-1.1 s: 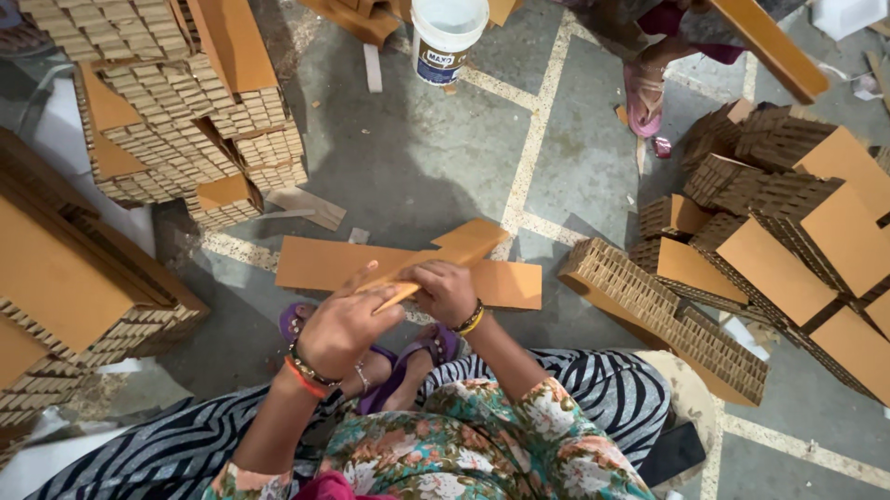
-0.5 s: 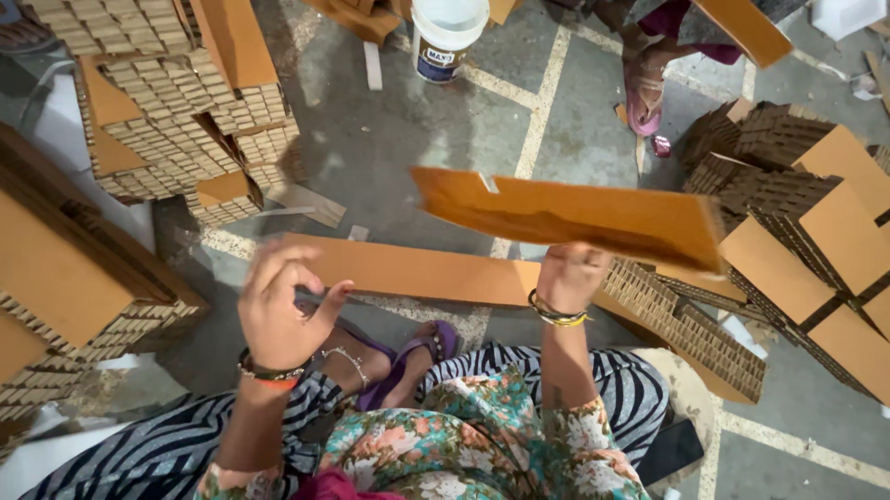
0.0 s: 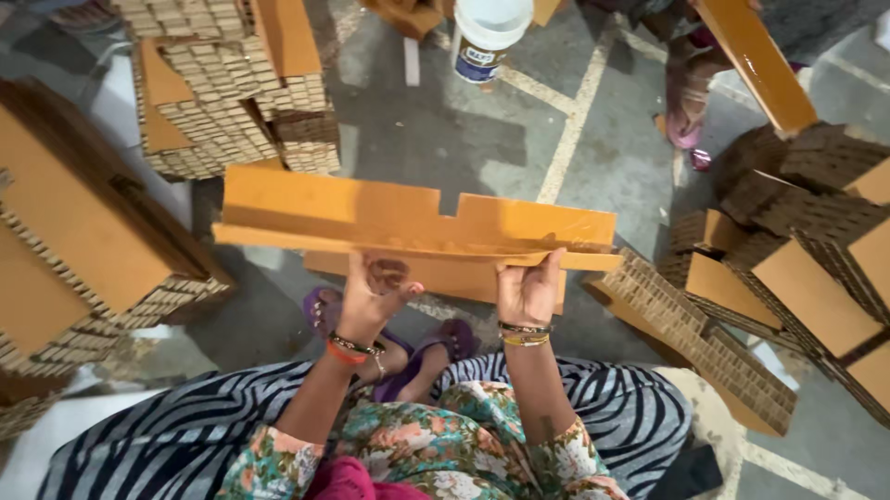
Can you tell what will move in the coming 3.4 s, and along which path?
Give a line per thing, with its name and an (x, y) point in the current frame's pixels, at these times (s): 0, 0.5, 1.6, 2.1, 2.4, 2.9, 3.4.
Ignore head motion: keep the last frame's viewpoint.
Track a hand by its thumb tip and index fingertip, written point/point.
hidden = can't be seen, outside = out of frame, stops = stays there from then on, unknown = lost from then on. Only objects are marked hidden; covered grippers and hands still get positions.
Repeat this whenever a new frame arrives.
long orange notched folded cardboard strip: (424, 229) (401, 259) (413, 246) (427, 266) (426, 266) (459, 276) (456, 273)
left hand: (416, 285)/(393, 247) (417, 298)/(413, 286) (401, 281)/(391, 266) (402, 317)/(400, 271) (398, 326)/(378, 238) (452, 327)/(445, 266) (433, 314)/(422, 262)
right hand: (567, 249)/(551, 223) (472, 293)/(465, 269) (486, 264)/(492, 252) (509, 284)/(501, 247) (512, 271)/(496, 239) (493, 304)/(485, 245) (463, 300)/(452, 269)

